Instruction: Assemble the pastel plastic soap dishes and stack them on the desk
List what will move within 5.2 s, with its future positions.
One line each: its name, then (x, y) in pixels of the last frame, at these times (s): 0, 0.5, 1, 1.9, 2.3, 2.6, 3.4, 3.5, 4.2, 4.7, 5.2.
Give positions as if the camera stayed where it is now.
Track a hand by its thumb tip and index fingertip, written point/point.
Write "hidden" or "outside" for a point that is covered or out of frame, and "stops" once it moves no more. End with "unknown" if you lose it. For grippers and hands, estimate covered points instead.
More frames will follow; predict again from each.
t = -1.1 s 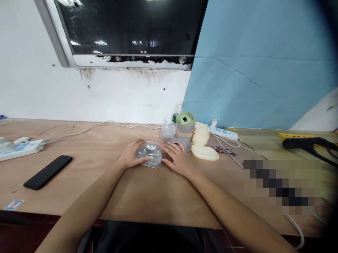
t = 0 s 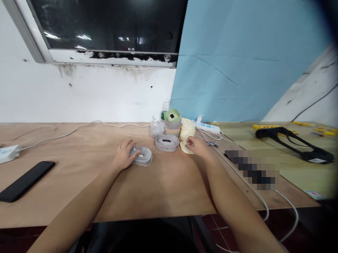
gray slotted soap dish body: (142, 156) (142, 156) (143, 156) (143, 156) (142, 156) (142, 155) (141, 150) (141, 150) (148, 144) (153, 134) (164, 137)
clear soap dish lid: hidden hidden hidden (159, 114) (158, 121) stops
left hand: (139, 152)/(136, 143) (141, 155)/(140, 146) (142, 155)/(140, 146) (141, 156)/(140, 148) (141, 156)/(140, 148) (142, 162)/(139, 147) (142, 162)/(136, 141) (142, 162)/(137, 139) (143, 157)/(142, 140) (145, 160)/(145, 145) (143, 167)/(141, 147)
right hand: (188, 145)/(188, 144) (186, 150)/(187, 150) (180, 140)/(178, 140) (161, 114)/(161, 108) (161, 117)/(160, 115) (160, 113)/(161, 111) (147, 161)/(144, 152) (148, 159)/(146, 151) (146, 161)/(146, 147) (160, 149)/(154, 145) (168, 143)/(166, 141)

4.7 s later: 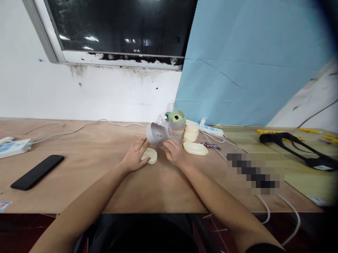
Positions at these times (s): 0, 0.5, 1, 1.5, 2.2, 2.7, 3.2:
gray slotted soap dish body: (157, 134) (168, 137) (169, 138) stops
cream soap dish tray: (149, 156) (148, 156) (148, 155) (148, 154) (207, 136) (196, 148) (188, 146)
left hand: (150, 158)/(150, 144) (147, 165)/(145, 146) (148, 164)/(145, 145) (147, 162)/(145, 145) (140, 149)/(138, 137) (143, 152)/(143, 142) (143, 152)/(143, 145)
right hand: (165, 148)/(159, 144) (172, 143)/(169, 141) (172, 142)/(169, 141) (168, 146)/(168, 140) (220, 132)/(217, 133) (201, 139)/(204, 135) (194, 137)/(194, 136)

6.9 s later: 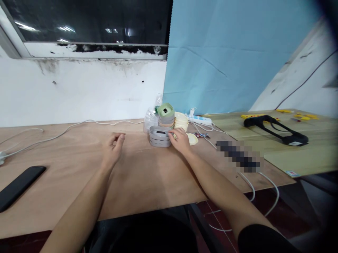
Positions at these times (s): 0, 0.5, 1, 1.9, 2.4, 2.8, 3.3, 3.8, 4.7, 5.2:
gray slotted soap dish body: (161, 134) (160, 135) (154, 135) (145, 150) (146, 146) (153, 135) stops
cream soap dish tray: (192, 138) (192, 138) (192, 138) (192, 138) (192, 138) (192, 138) (178, 140) (188, 138) (142, 147) (146, 150)
left hand: (122, 136)/(124, 137) (136, 149)/(136, 147) (138, 151)/(138, 148) (137, 152)/(130, 134) (137, 151)/(137, 140) (140, 153)/(138, 145) (142, 157)/(142, 150) (143, 158)/(142, 152) (139, 150)/(134, 138) (136, 148)/(135, 140)
right hand: (169, 134)/(167, 132) (161, 142)/(163, 131) (156, 143)/(157, 132) (154, 155)/(150, 143) (156, 147)/(154, 140) (159, 139)/(159, 132) (172, 138)/(175, 136) (175, 139)/(176, 140) (161, 145)/(158, 147) (162, 139)/(164, 145)

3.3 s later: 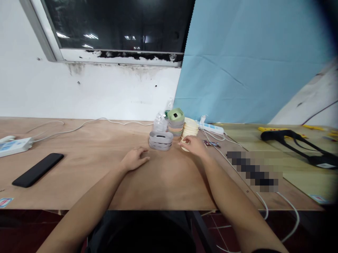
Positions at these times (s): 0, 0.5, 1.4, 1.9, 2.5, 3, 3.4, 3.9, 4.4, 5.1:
gray slotted soap dish body: (161, 137) (161, 137) (161, 137) (161, 137) (160, 138) (156, 144) (155, 156) (157, 159) (155, 161) (153, 161)
cream soap dish tray: (186, 145) (197, 144) (151, 146) (154, 150) (154, 163) (154, 170) stops
left hand: (149, 158)/(149, 151) (149, 159)/(149, 152) (146, 150)/(143, 139) (144, 148)/(143, 141) (147, 154)/(146, 150) (147, 151)/(142, 136) (148, 151)/(147, 142) (149, 152)/(151, 149) (149, 155)/(148, 156) (146, 154)/(146, 154)
right hand: (180, 142)/(184, 141) (183, 144)/(184, 146) (169, 147)/(166, 149) (170, 143)/(172, 149) (166, 143)/(168, 137) (168, 148)/(168, 145) (163, 149)/(164, 148) (161, 151)/(166, 155) (159, 154)/(166, 157) (163, 147)/(166, 151)

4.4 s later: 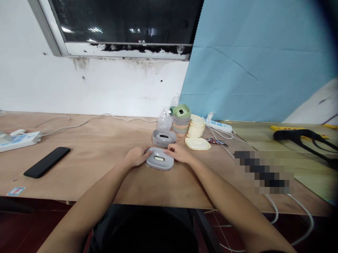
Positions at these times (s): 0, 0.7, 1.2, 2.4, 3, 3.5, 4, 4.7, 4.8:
gray slotted soap dish body: (160, 158) (157, 158) (156, 156) (155, 155) (155, 157) (149, 156) (149, 152) stops
clear soap dish lid: (165, 117) (165, 117) (164, 118) (155, 141) (155, 152) (150, 152) (149, 148) stops
left hand: (153, 151)/(152, 153) (150, 150)/(150, 150) (149, 149)/(147, 147) (145, 140)/(146, 144) (148, 146)/(142, 156) (140, 137)/(139, 143) (146, 144)/(142, 140) (151, 147)/(147, 139) (155, 158)/(152, 143)
right hand: (163, 151)/(170, 154) (167, 144)/(171, 148) (172, 113)/(171, 112) (166, 141)/(165, 137) (163, 148)/(163, 148) (159, 153)/(163, 156) (157, 154)/(161, 156) (157, 155)/(155, 146) (158, 153)/(157, 145)

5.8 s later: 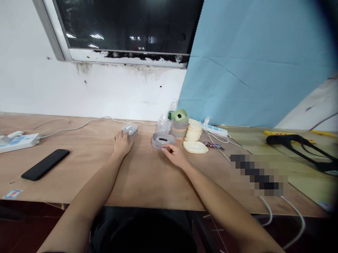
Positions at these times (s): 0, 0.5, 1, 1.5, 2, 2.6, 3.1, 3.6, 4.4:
gray slotted soap dish body: (130, 131) (124, 134) (114, 134) (111, 136) stops
clear soap dish lid: (130, 128) (124, 131) (114, 132) (111, 133) stops
gray slotted soap dish body: (163, 140) (163, 140) (163, 140) (163, 140) (163, 140) (162, 142) (150, 144) (154, 146) (144, 150)
cream soap dish tray: (195, 148) (195, 148) (189, 148) (190, 136) (142, 153) (143, 159) stops
left hand: (133, 141)/(128, 133) (124, 137)/(121, 132) (116, 135)/(109, 132) (133, 139)/(132, 135) (141, 143)/(141, 141) (145, 151)/(143, 147) (146, 149)/(142, 131) (147, 148)/(145, 141) (135, 146)/(135, 147)
right hand: (163, 150)/(161, 148) (194, 135)/(194, 134) (183, 143)/(188, 144) (189, 139)/(191, 141) (155, 151)/(159, 157) (168, 146)/(169, 143) (162, 151)/(162, 146) (170, 147)/(167, 150) (155, 149)/(153, 144)

